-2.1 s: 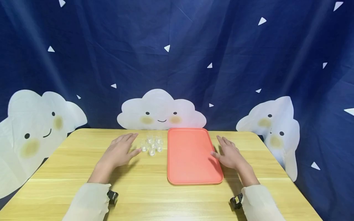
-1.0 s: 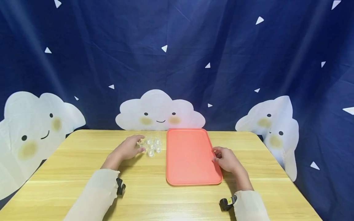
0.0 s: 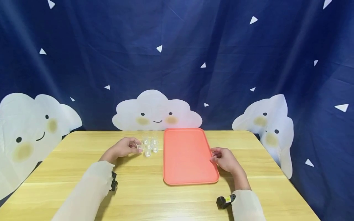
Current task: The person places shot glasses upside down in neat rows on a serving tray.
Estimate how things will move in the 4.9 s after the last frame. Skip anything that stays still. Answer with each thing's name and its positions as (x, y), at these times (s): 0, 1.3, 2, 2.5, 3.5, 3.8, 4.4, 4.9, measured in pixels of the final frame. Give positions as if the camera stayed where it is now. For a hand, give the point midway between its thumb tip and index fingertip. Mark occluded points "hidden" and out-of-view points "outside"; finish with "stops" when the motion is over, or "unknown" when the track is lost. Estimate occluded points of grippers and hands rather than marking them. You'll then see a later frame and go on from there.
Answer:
clear shot glass: (139, 147) (136, 130) (156, 123) (169, 123) (186, 128) (189, 132) (192, 136) (195, 139)
left hand: (139, 149) (137, 132) (154, 128) (168, 128) (185, 132) (187, 134) (192, 138) (195, 139)

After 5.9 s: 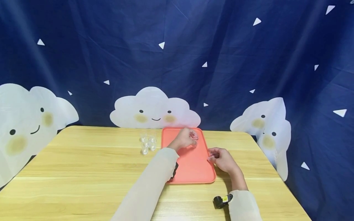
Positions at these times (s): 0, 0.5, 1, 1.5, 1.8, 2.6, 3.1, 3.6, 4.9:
left hand: (197, 143) (196, 142) (194, 133) (187, 127) (176, 125) (146, 125) (136, 132) (139, 136) (139, 137)

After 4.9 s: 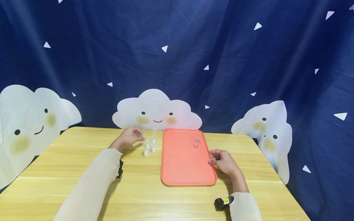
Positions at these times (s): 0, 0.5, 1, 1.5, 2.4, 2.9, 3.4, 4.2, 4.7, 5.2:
clear shot glass: (142, 136) (140, 130) (148, 121) (161, 119) (179, 126) (181, 133) (186, 140) (186, 143) stops
left hand: (141, 138) (139, 131) (147, 122) (161, 121) (177, 128) (182, 135) (186, 142) (186, 144) (186, 139) (180, 135)

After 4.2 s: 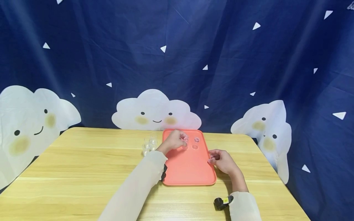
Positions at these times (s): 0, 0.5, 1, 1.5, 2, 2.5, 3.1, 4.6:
left hand: (186, 144) (185, 139) (180, 135) (163, 140) (147, 144) (142, 148) (143, 152) (145, 153)

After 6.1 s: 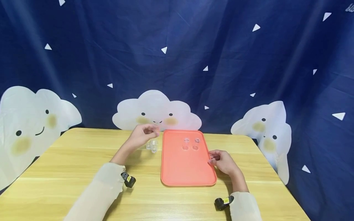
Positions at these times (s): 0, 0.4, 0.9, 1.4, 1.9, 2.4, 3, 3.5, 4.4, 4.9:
clear shot glass: (156, 131) (166, 130) (173, 130) (174, 131) (174, 132) (172, 135) (173, 139) (174, 143) stops
left hand: (158, 133) (167, 131) (172, 132) (174, 134) (174, 133) (173, 134) (174, 140) (174, 142) (173, 144) (174, 141)

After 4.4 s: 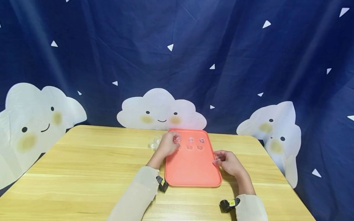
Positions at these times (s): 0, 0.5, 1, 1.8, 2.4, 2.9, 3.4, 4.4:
clear shot glass: (152, 143) (152, 143) (152, 143) (152, 143) (152, 143) (152, 143) (151, 142) (148, 135)
left hand: (178, 143) (178, 140) (174, 131) (154, 129) (149, 138) (151, 142) (153, 144) (149, 136)

